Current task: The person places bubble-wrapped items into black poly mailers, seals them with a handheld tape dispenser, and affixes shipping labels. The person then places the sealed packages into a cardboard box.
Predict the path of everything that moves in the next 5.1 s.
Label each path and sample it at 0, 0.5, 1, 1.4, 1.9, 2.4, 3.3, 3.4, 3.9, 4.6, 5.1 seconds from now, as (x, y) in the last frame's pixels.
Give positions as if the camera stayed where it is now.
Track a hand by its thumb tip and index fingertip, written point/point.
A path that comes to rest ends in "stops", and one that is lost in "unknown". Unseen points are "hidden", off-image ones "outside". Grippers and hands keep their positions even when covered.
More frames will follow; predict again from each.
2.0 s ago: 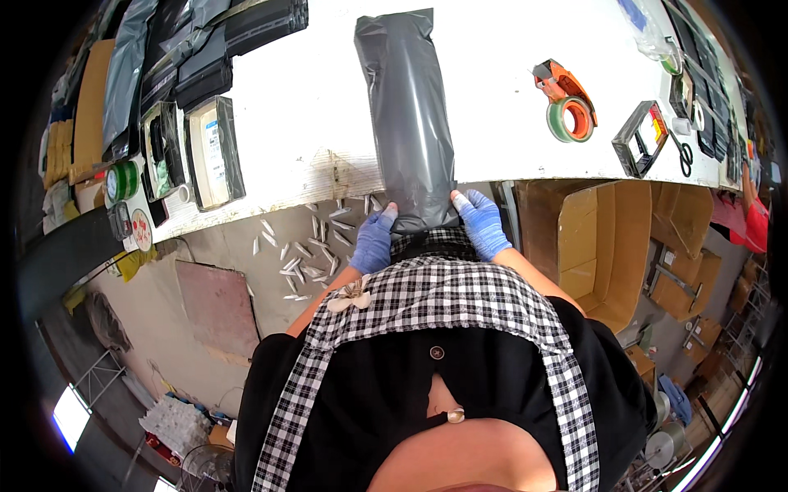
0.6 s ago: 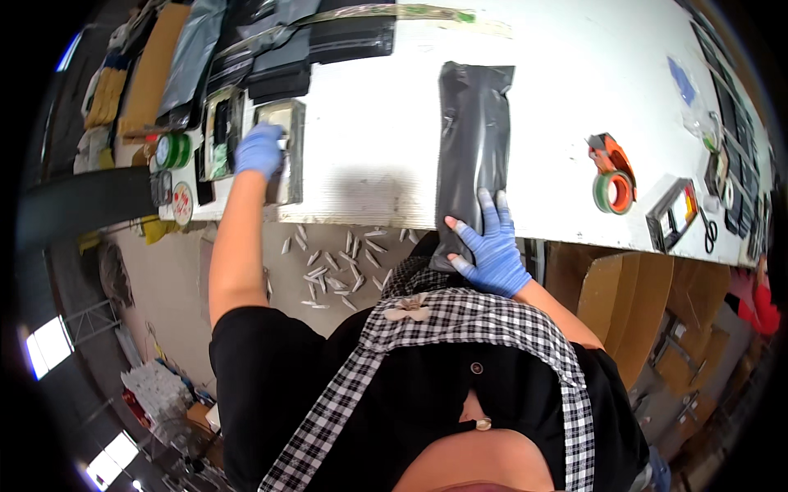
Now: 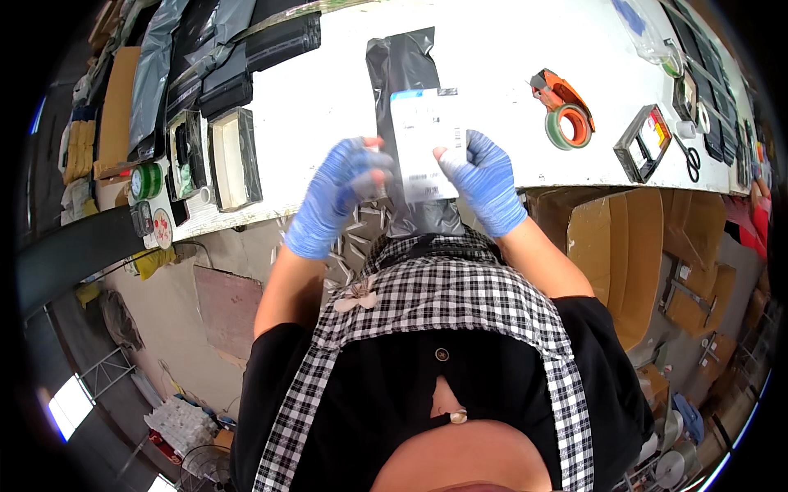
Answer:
black poly mailer package: (406, 76) (406, 76) (406, 76) (406, 76) (408, 147) (406, 140) (402, 145) (402, 145) (404, 141) (387, 143) (432, 148)
white shipping label: (427, 144) (457, 138) (406, 162) (495, 85) (414, 85) (413, 121) (408, 125) (408, 125) (413, 125) hidden hidden
orange tape dispenser: (563, 109) (563, 109) (563, 109) (563, 109) (563, 109) (563, 109) (439, 243) (454, 245) (459, 232) (393, 229) (425, 243)
left hand: (384, 174)/(379, 140) (418, 194)/(420, 188) (417, 203)/(419, 197) (302, 257)/(292, 254) (415, 221)/(415, 215) (370, 218)/(372, 218) (396, 221)/(399, 223) (363, 212)/(367, 214) (386, 221)/(353, 194) (368, 239)/(339, 212) (392, 227)/(371, 203)
right hand: (438, 150)/(435, 142) (463, 148)/(461, 139) (431, 205)/(433, 187) (533, 87)/(531, 90) (386, 118)/(399, 69) (560, 124)/(578, 98) (457, 249)/(456, 221) (474, 249)/(474, 222) (476, 243)/(476, 218) (411, 254)/(410, 202) (452, 271)/(438, 240)

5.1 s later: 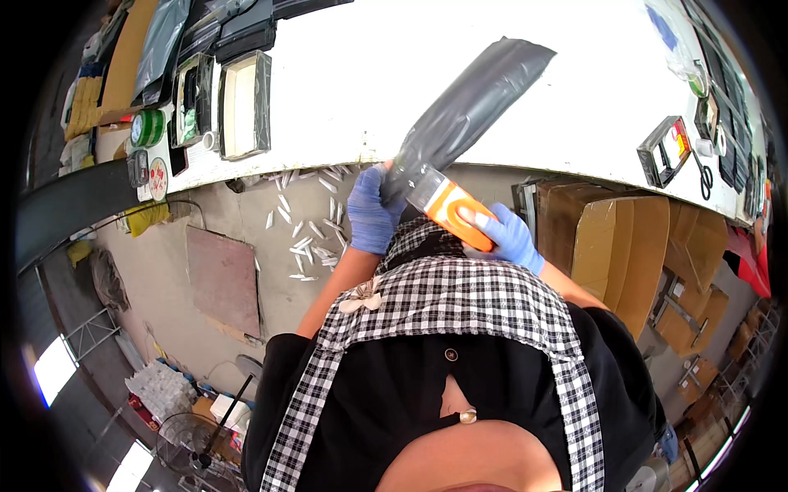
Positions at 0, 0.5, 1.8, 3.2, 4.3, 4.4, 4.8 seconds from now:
black poly mailer package: (465, 113) (469, 100) (427, 69) hidden hidden hidden hidden
orange tape dispenser: (452, 208) (501, 236) (570, 121) (570, 121) hidden hidden hidden
cart with empty cardboard box: (618, 261) (618, 261) (618, 261) (618, 261) (619, 363) (619, 374) (621, 399)
left hand: (408, 192)/(390, 164) (403, 170)/(395, 144) (398, 167)/(395, 139) (622, 79)/(621, 57) (723, 129)/(728, 110) (720, 187)/(729, 174) (687, 291)/(692, 289)
right hand: (468, 246)/(460, 209) (500, 273)/(503, 241) (589, 143)/(603, 128) (622, 180)/(612, 180) (614, 365)/(605, 365) (613, 377)/(606, 378) (602, 415)/(600, 423)

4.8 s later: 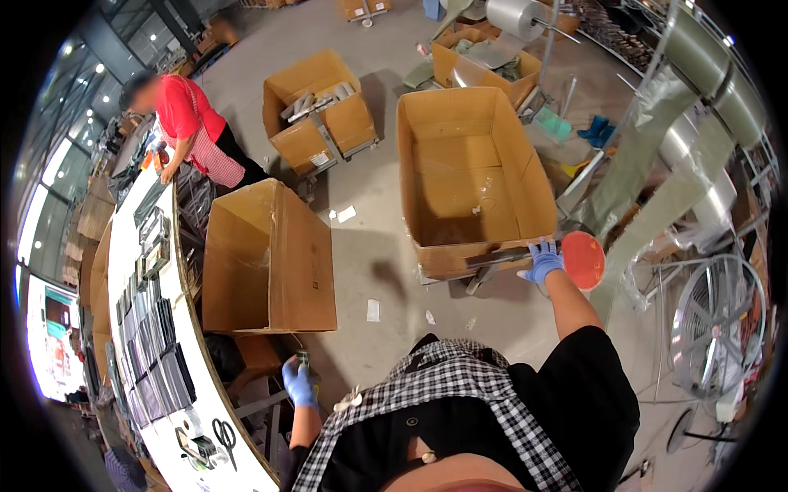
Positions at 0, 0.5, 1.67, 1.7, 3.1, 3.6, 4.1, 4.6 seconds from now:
cart with empty cardboard box: (474, 178) (446, 122) (421, 109) (423, 111) (398, 83) (397, 84) (381, 59) (374, 41)
cart with box of wrapped items: (319, 113) (319, 113) (300, 95) (300, 96) (299, 100) (300, 103) (299, 100) (298, 96)
left hand: (300, 372)/(291, 362) (345, 271)/(342, 272) (302, 115)/(291, 112) (301, 116)/(290, 113) (298, 117)/(289, 111) (294, 119)/(288, 113) (299, 135)/(289, 130) (298, 133)/(288, 132)
right hand: (512, 275)/(524, 244) (507, 185)/(512, 168) (516, 156)/(519, 151) (519, 158)/(522, 153) (467, 143)/(471, 144) (467, 150)/(471, 152) (433, 120)/(440, 120) (437, 92)/(441, 92)

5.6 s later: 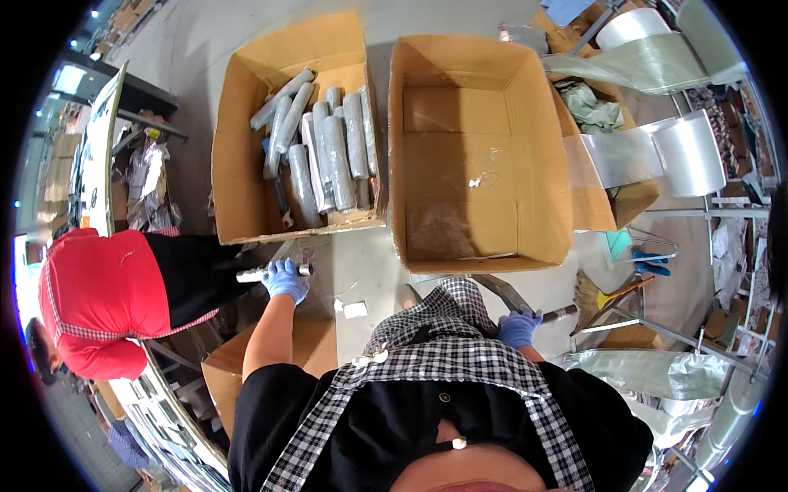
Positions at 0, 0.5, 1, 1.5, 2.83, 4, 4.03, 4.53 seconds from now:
cart with empty cardboard box: (478, 154) (443, 45) outside (79, 237) stops
cart with box of wrapped items: (299, 135) (295, 124) (292, 125) (257, 157) (202, 198) (202, 198) (202, 198) hidden
open cardboard box with plastic scraps: (234, 369) (234, 369) (234, 369) (234, 369) (272, 431) (231, 447) (231, 447) (242, 446)
left hand: (304, 283)/(288, 259) (309, 285)/(291, 261) (318, 290)/(299, 269) (328, 279)/(306, 260) (325, 444)/(334, 449) (228, 392)/(226, 389) (227, 392)/(225, 388) (237, 394)/(236, 391)
right hand: (499, 328)/(502, 326) (477, 221)/(486, 202) (457, 71)/(470, 50) (337, 265)/(320, 237) (291, 255)/(293, 245) (152, 363)/(136, 354) (152, 363)/(135, 352) (148, 357)/(139, 348)

